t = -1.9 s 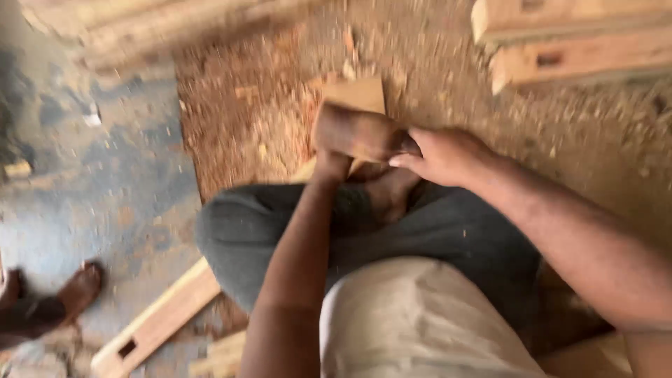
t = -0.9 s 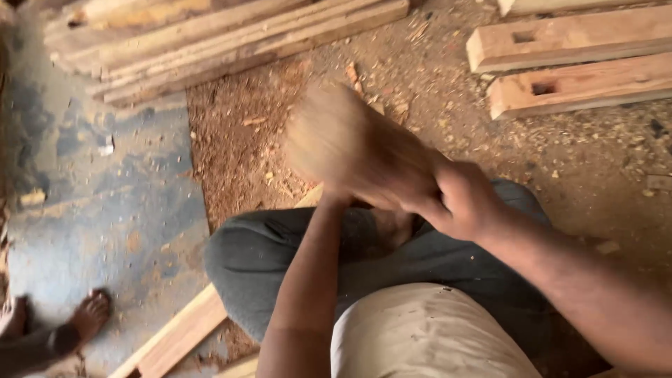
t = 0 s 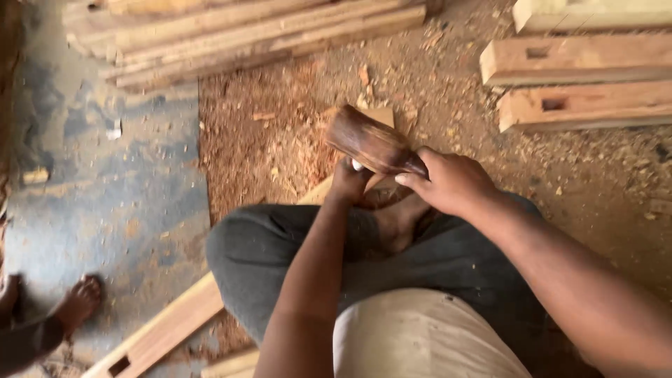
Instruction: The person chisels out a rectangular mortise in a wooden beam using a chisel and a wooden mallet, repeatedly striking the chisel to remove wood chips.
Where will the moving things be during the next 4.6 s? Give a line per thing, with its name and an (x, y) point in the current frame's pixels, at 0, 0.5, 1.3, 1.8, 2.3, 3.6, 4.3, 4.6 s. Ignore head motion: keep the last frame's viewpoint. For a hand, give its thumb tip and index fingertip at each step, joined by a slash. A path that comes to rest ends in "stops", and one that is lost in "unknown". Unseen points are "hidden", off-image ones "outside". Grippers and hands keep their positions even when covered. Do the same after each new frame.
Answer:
wooden mallet: (378, 145) (387, 146) (478, 217) (397, 218) (521, 233) (344, 103) (343, 116) (354, 143)
red-handled chisel: (357, 167) (359, 168) (363, 169) (339, 182) (342, 163) (345, 163) (347, 163) (351, 165)
left hand: (376, 165)/(373, 152) (376, 166)/(377, 155) (380, 179)/(379, 172) (353, 172)/(351, 167) (359, 166)/(350, 161) (366, 160)/(353, 160) (367, 163)/(360, 154) (368, 165)/(367, 154)
right hand: (402, 182)/(420, 168) (407, 190)/(415, 161) (491, 248)/(495, 255) (400, 244)/(402, 243) (513, 268)/(522, 260) (345, 151)/(362, 88) (353, 155)/(357, 97) (367, 169)/(379, 116)

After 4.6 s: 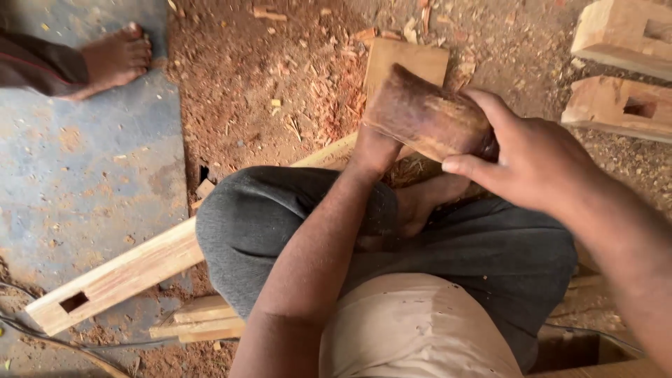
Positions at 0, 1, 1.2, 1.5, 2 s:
wooden mallet: (436, 121) (459, 126) (435, 136) (437, 160) (525, 214)
red-handled chisel: (387, 123) (392, 131) (381, 124) (361, 110) (315, 79)
left hand: (410, 128)/(411, 111) (413, 142)/(418, 123) (415, 131)/(420, 112) (413, 130)/(415, 106) (350, 79)/(325, 52)
right hand: (453, 171)/(484, 87) (448, 196)/(479, 108) (440, 185)/(473, 114) (445, 209)/(492, 140) (515, 250)/(540, 207)

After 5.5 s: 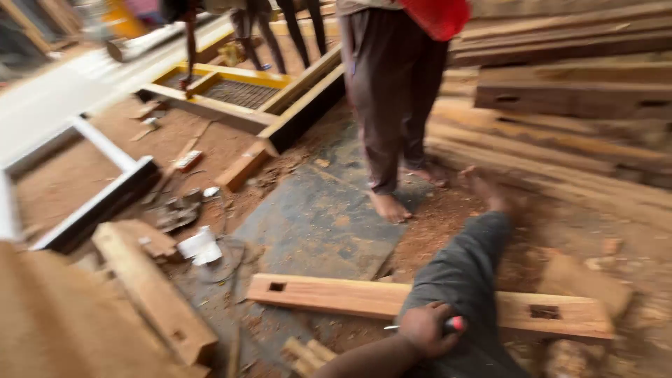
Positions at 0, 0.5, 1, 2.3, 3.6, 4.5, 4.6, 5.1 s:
wooden mallet: hidden hidden (571, 370) (568, 372) outside outside stops
red-handled chisel: (433, 325) (430, 323) (434, 328) (433, 329) (455, 278) (534, 311) stops
left hand: (458, 335)/(452, 315) (455, 332)/(450, 315) (460, 340)/(453, 320) (458, 339)/(453, 318) (476, 290)/(476, 292) (562, 323)/(557, 322) (564, 323)/(557, 323) (567, 325)/(563, 324)

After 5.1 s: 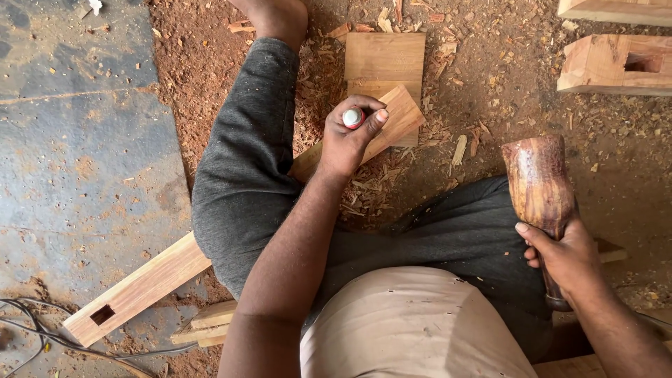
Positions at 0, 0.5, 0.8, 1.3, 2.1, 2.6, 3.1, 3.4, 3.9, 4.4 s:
wooden mallet: (543, 202) (544, 200) (541, 198) (518, 193) (423, 132) (413, 154) (477, 164) (465, 160) (450, 159) (391, 150)
red-handled chisel: (354, 119) (352, 120) (357, 122) (356, 122) hidden hidden (340, 133) (341, 134) (334, 136) hidden
left hand: (385, 114)/(381, 111) (384, 113)/(381, 111) (389, 117)/(386, 113) (389, 118)/(387, 112) (394, 139)/(394, 111) (395, 137)/(404, 123) (376, 131)/(370, 126) (376, 130)/(366, 134) (367, 132)/(362, 134) (370, 128)/(375, 124)
right hand: (521, 228)/(536, 219) (523, 227)/(538, 217) (521, 226)/(535, 217) (508, 225)/(521, 209) (439, 202)/(474, 121) (428, 190)/(453, 115) (494, 227)/(501, 155) (489, 225)/(493, 151) (475, 228)/(483, 146) (404, 181)/(425, 104)

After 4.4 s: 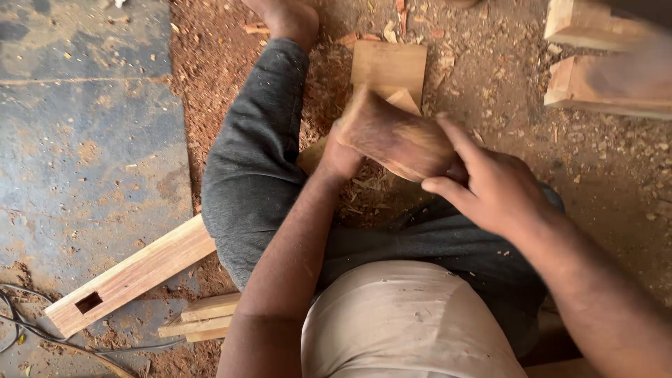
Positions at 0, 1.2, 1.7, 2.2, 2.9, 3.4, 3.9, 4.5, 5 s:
wooden mallet: (401, 142) (468, 147) (427, 136) (420, 143) (469, 143) (472, 127) (413, 141) (494, 188) (535, 196)
red-handled chisel: hidden (352, 124) (368, 134) (370, 142) (349, 115) (358, 128) (342, 128) (325, 127) (397, 150)
left hand: (374, 128)/(379, 124) (386, 126)/(380, 110) (391, 140)/(398, 120) (403, 135)/(399, 102) (382, 111)/(376, 99) (390, 127)/(386, 119) (394, 138)/(395, 129) (344, 117)/(337, 109) (424, 178)/(429, 163)
right hand: (413, 172)/(435, 100) (488, 196)/(490, 141) (440, 179)/(460, 124) (439, 185)/(455, 125) (486, 191)/(487, 145) (489, 204)/(496, 127) (426, 174)/(447, 110) (504, 221)/(508, 197) (544, 214)/(541, 209)

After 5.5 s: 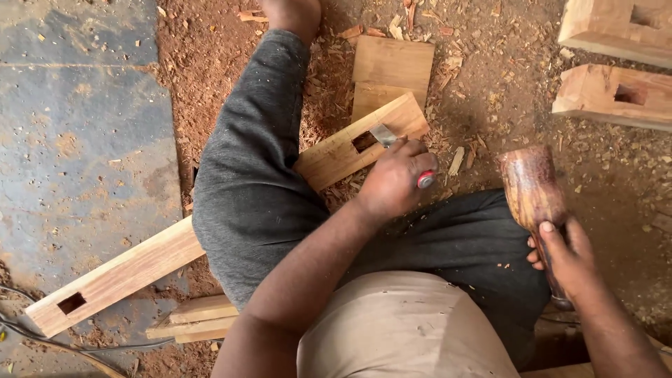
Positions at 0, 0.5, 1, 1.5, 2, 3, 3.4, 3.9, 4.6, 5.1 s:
wooden mallet: (538, 206) (537, 204) (539, 202) (516, 192) (446, 126) (503, 127) (466, 174) (483, 189) (479, 187) (523, 148)
red-handled chisel: (402, 155) (402, 155) (404, 150) (402, 148) (387, 125) (379, 114) (355, 125) (360, 104) (369, 113) (369, 106)
left hand: (428, 183)/(436, 169) (427, 180)/(436, 162) (423, 174)/(440, 158) (424, 167)/(439, 157) (408, 135)/(415, 121) (383, 127)/(388, 119) (376, 136)/(368, 126) (375, 118)/(375, 105) (383, 131)/(381, 122) (382, 124)/(382, 115)
right hand: (545, 225)/(542, 219) (545, 222)/(541, 219) (548, 220)/(544, 216) (510, 236)/(520, 203) (454, 184)/(484, 128) (481, 208)/(514, 145) (468, 202)/(469, 182) (492, 212)/(484, 203) (486, 207)/(478, 202) (511, 209)/(519, 173)

